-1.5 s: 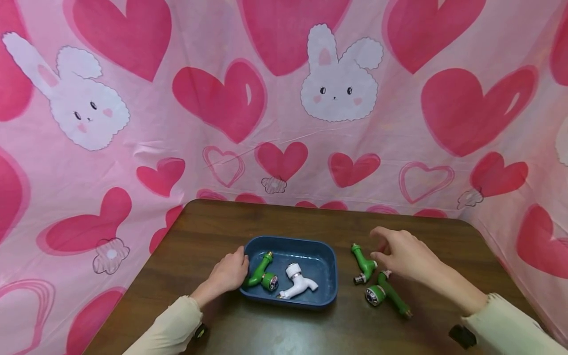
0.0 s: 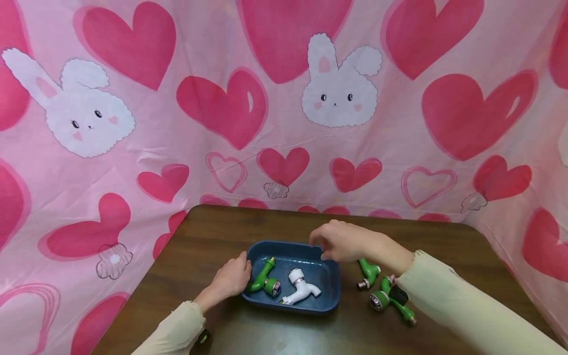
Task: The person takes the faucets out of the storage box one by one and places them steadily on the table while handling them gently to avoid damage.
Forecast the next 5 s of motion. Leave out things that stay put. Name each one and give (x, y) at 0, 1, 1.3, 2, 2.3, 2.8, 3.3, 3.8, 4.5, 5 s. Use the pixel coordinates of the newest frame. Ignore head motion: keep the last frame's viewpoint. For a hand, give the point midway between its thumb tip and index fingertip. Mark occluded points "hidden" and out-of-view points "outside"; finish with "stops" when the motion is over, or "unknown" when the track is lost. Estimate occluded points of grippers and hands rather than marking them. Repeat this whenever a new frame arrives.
right hand: (317, 257) (294, 287) (292, 293) (295, 299) (295, 300) (295, 302) (296, 302) (301, 302) (301, 297) (302, 293)

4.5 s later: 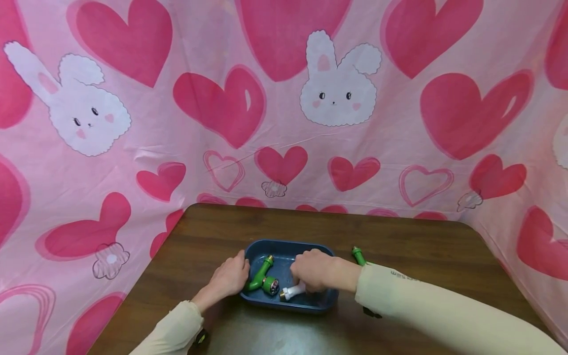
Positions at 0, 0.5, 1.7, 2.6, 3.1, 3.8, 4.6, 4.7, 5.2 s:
white faucet: (299, 287) (301, 286) (306, 282) (318, 272) (328, 269) (341, 269) (349, 273) (349, 274) (354, 278)
right hand: (300, 295) (301, 291) (307, 287) (321, 278) (331, 275) (343, 278) (351, 284) (352, 285) (356, 287)

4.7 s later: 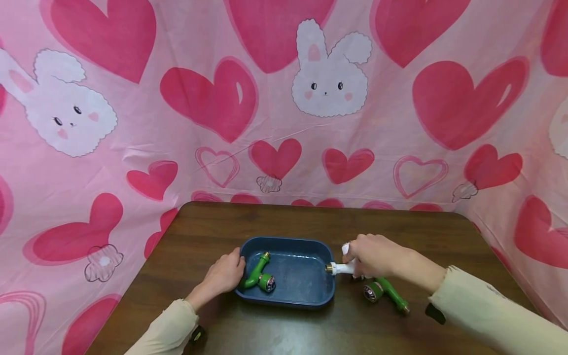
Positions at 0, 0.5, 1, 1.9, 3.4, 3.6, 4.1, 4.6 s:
white faucet: (347, 265) (352, 268) (353, 277) (341, 304) (337, 313) stops
left hand: (242, 259) (240, 255) (241, 255) (235, 256) (234, 251) (234, 251) (235, 257) (236, 255)
right hand: (350, 276) (354, 278) (357, 288) (349, 314) (343, 322) (344, 319) (342, 315) (338, 300)

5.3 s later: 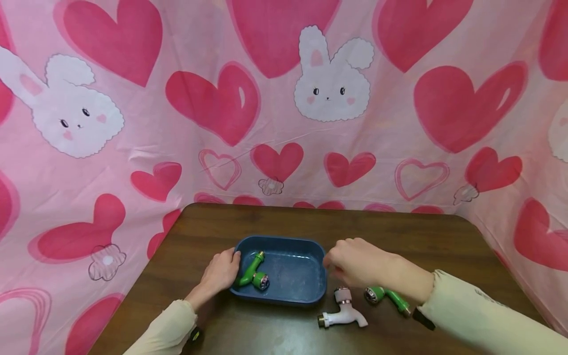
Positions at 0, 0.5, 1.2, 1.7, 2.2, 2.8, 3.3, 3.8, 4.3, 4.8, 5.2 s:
right hand: (330, 275) (313, 266) (291, 256) (271, 257) (256, 263) (252, 263) (252, 268) (250, 272) (260, 271) stops

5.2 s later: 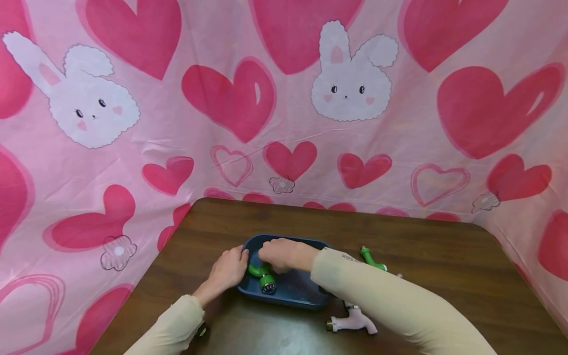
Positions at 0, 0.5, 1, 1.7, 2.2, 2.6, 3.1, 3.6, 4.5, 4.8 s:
green faucet: (264, 274) (268, 272) (272, 272) (274, 264) (279, 265) (284, 264) (292, 259) (302, 258) (324, 252) (330, 250)
right hand: (268, 271) (271, 271) (274, 271) (280, 265) (286, 267) (292, 267) (299, 264) (309, 262) (331, 256) (340, 254)

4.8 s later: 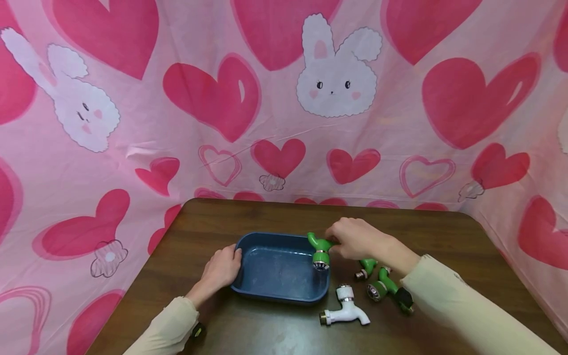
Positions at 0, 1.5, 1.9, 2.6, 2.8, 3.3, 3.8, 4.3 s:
green faucet: (321, 248) (346, 244) (344, 245) (336, 247) stops
right hand: (332, 251) (354, 252) (355, 253) (347, 257) (346, 257) (345, 260) stops

